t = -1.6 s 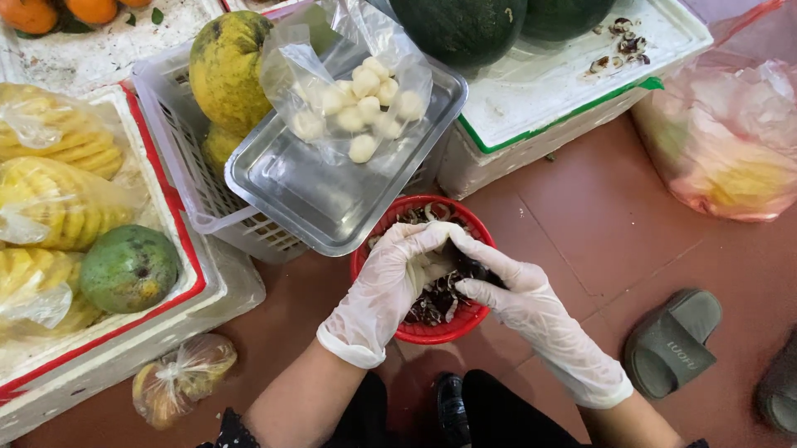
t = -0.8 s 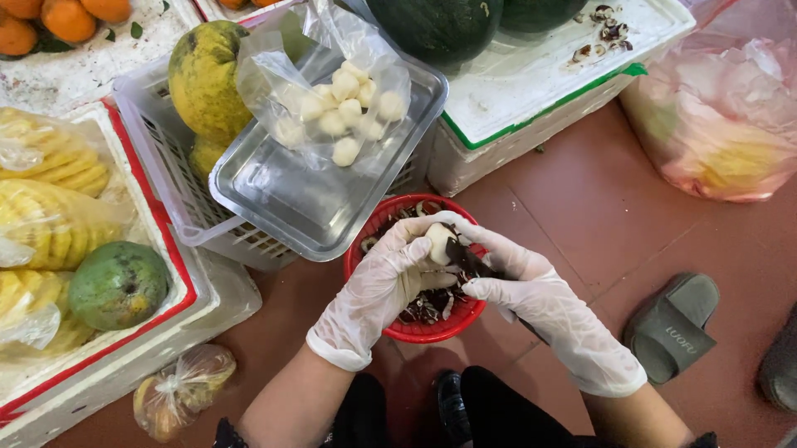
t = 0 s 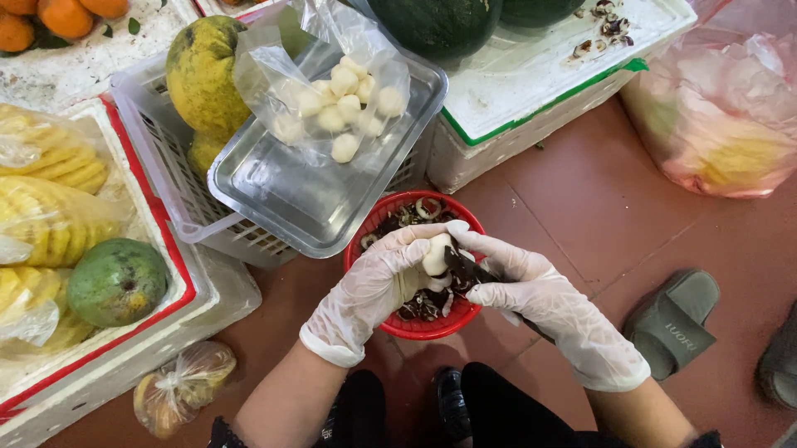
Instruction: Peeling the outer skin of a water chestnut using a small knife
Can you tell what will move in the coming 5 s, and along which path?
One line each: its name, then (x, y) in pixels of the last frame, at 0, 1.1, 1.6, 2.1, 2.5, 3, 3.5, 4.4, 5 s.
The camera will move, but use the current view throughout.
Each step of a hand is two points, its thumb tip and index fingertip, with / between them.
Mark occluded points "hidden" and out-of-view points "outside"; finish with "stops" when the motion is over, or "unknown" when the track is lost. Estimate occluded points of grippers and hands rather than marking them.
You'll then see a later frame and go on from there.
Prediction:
white water chestnut: (437, 255) (434, 241) stops
small dark knife: (483, 277) (479, 273) (481, 272) (481, 258) (484, 260) (485, 271) stops
left hand: (437, 241)/(455, 221) (436, 248)/(451, 214) (442, 251)/(449, 213) (453, 252)/(456, 211) (457, 250)/(460, 210) (456, 256)/(462, 217) (452, 264)/(455, 207) (452, 269)/(458, 216) (453, 255)/(455, 221)
right hand: (463, 295)/(460, 234) (463, 290)/(451, 228) (458, 283)/(458, 228) (460, 274)/(463, 229) (457, 274)/(461, 223) (457, 284)/(457, 230) (457, 279)/(458, 237) (455, 277)/(454, 231) (457, 272)/(457, 230)

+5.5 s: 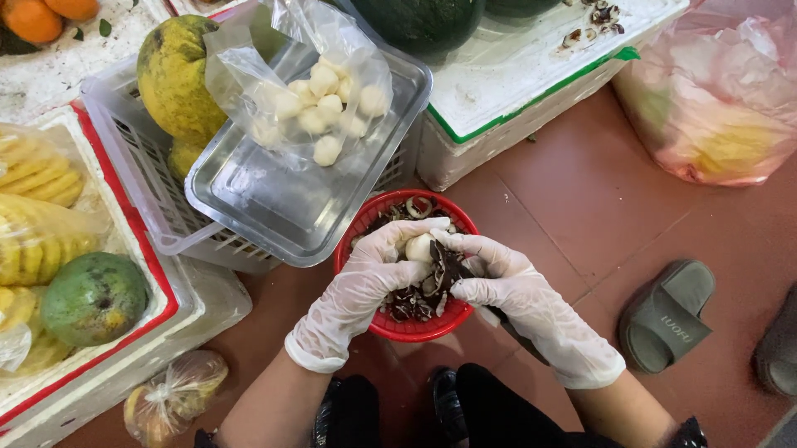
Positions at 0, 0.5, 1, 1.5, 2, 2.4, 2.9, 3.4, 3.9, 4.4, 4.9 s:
white water chestnut: (420, 249) (422, 247) (421, 242) (422, 245) (427, 245) (423, 240) (426, 248) (421, 246) (421, 246) (424, 244) (408, 234)
small dark knife: (466, 275) (467, 271) (468, 275) (467, 278) (489, 302) (465, 275) (485, 301) (464, 274) (468, 275) (491, 295) (496, 300)
left hand: (440, 259)/(439, 222) (442, 274)/(440, 226) (442, 275)/(436, 215) (449, 277)/(435, 216) (446, 274)/(432, 199) (439, 245)/(434, 218) (449, 260)/(442, 220) (441, 260)/(435, 222) (446, 263)/(435, 217) (442, 261)/(434, 217) (401, 226)/(410, 221)
right hand: (447, 291)/(445, 246) (435, 290)/(435, 236) (438, 300)/(438, 239) (439, 287)/(438, 235) (457, 277)/(447, 238) (455, 277)/(448, 237) (447, 282)/(446, 237) (444, 279)/(441, 235) (435, 283)/(431, 232) (473, 259)/(453, 225) (460, 269)/(460, 206)

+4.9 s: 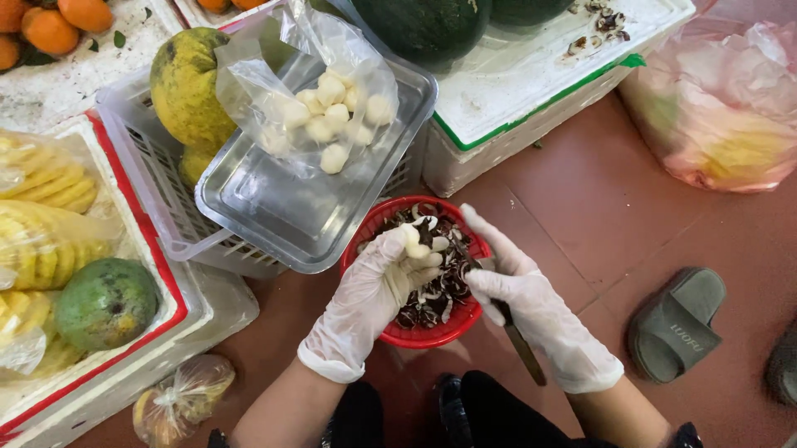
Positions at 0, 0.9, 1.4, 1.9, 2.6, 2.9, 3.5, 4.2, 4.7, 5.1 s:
small dark knife: (501, 307) (464, 278) (464, 279) (490, 311) (499, 309) (460, 283) (456, 276) (458, 283) stops
left hand: (406, 233)/(415, 228) (411, 240)/(411, 233) (420, 241)/(417, 231) (425, 249)/(420, 231) (397, 235)/(409, 230) (401, 235)/(404, 242) (414, 240)/(422, 242) (406, 241)/(416, 239) (410, 240)/(417, 235) (414, 244)/(420, 232)
right hand: (464, 276)/(465, 214) (439, 297)/(440, 240) (433, 293)/(430, 240) (455, 286)/(441, 246) (463, 275)/(455, 228) (429, 302)/(439, 225) (436, 300)/(442, 240) (440, 302)/(438, 233) (442, 305)/(435, 238) (443, 300)/(431, 250)

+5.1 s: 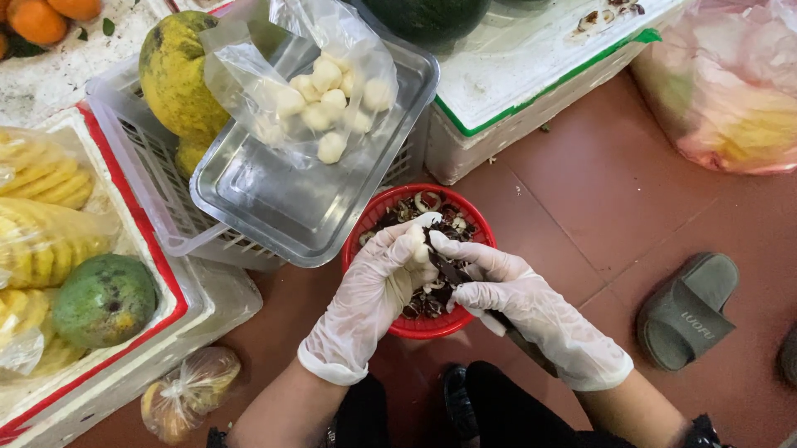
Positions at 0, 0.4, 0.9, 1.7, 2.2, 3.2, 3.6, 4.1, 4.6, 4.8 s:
small dark knife: (462, 280) (468, 277) (470, 276) (467, 275) (511, 297) (471, 277) (469, 275) (504, 307) (469, 282) (470, 285)
left hand: (415, 236)/(421, 223) (416, 237)/(422, 217) (415, 232)/(426, 207) (422, 236)/(421, 206) (420, 237)/(425, 209) (407, 228)/(416, 224) (409, 229)/(417, 224) (419, 238)/(427, 222) stops
right hand: (445, 295)/(433, 242) (453, 287)/(441, 246) (455, 295)/(450, 220) (456, 289)/(447, 235) (481, 267)/(463, 224) (444, 299)/(437, 238) (444, 297)/(438, 242) (471, 284)/(453, 243) (446, 307)/(449, 216) (446, 309)/(446, 226)

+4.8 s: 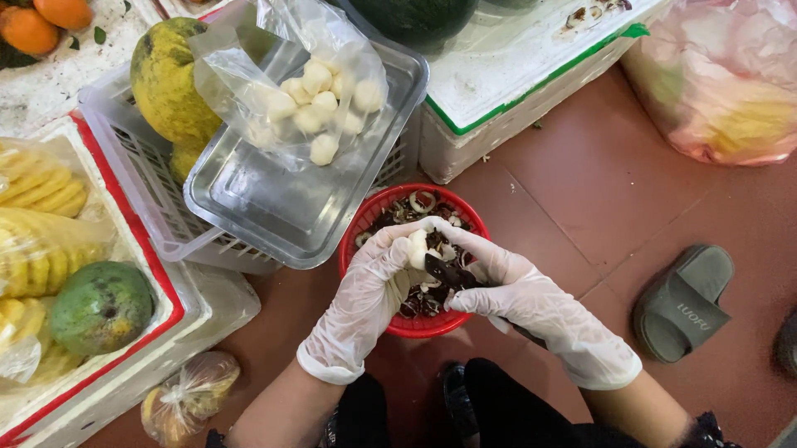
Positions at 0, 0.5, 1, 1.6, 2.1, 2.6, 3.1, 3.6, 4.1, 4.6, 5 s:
small dark knife: (463, 281) (462, 276) (466, 273) (483, 287) (496, 295) (465, 282) (463, 280) (471, 280) (506, 298) (460, 281) (460, 277)
left hand: (411, 235)/(422, 219) (420, 242)/(422, 220) (425, 246)/(416, 221) (435, 254)/(431, 224) (427, 254)/(425, 225) (410, 240)/(421, 221) stops
right hand: (440, 306)/(439, 223) (442, 298)/(442, 230) (436, 290)/(436, 223) (460, 293)/(444, 242) (477, 275)/(448, 235) (448, 305)/(437, 238) (444, 304)/(435, 248) (457, 295)/(445, 252) (468, 266)/(465, 205) (441, 302)/(433, 237) (435, 293)/(423, 233)

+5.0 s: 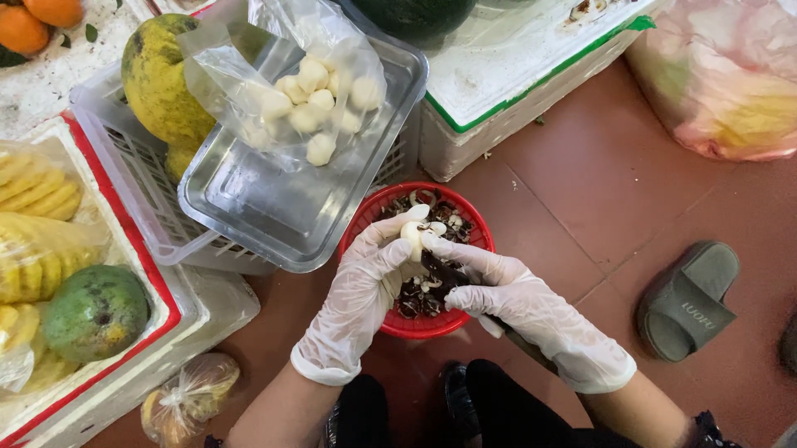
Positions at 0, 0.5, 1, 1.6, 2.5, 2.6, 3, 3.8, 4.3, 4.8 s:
white water chestnut: (413, 239) (420, 240) (423, 236) (422, 239) (430, 245) (429, 245) (424, 238) stops
small dark knife: (461, 281) (513, 295) (464, 276) (466, 271) (509, 295) (508, 298) (468, 274) (474, 267) (477, 271) (471, 269)
left hand: (409, 243)/(412, 217) (417, 245)/(416, 210) (428, 250)/(422, 210) (443, 251)/(429, 212) (436, 249)/(432, 211) (428, 248)/(423, 210) (424, 253)/(433, 211) (443, 268)/(438, 229) (418, 252)/(428, 214) (422, 248)/(426, 214)
right hand: (435, 299)/(422, 235) (476, 264)/(461, 219) (434, 298)/(432, 216) (433, 293)/(430, 220) (474, 264)/(458, 229) (463, 267)/(459, 223) (452, 293)/(436, 223) (447, 283)/(438, 234) (456, 290)/(452, 222) (441, 293)/(440, 222)

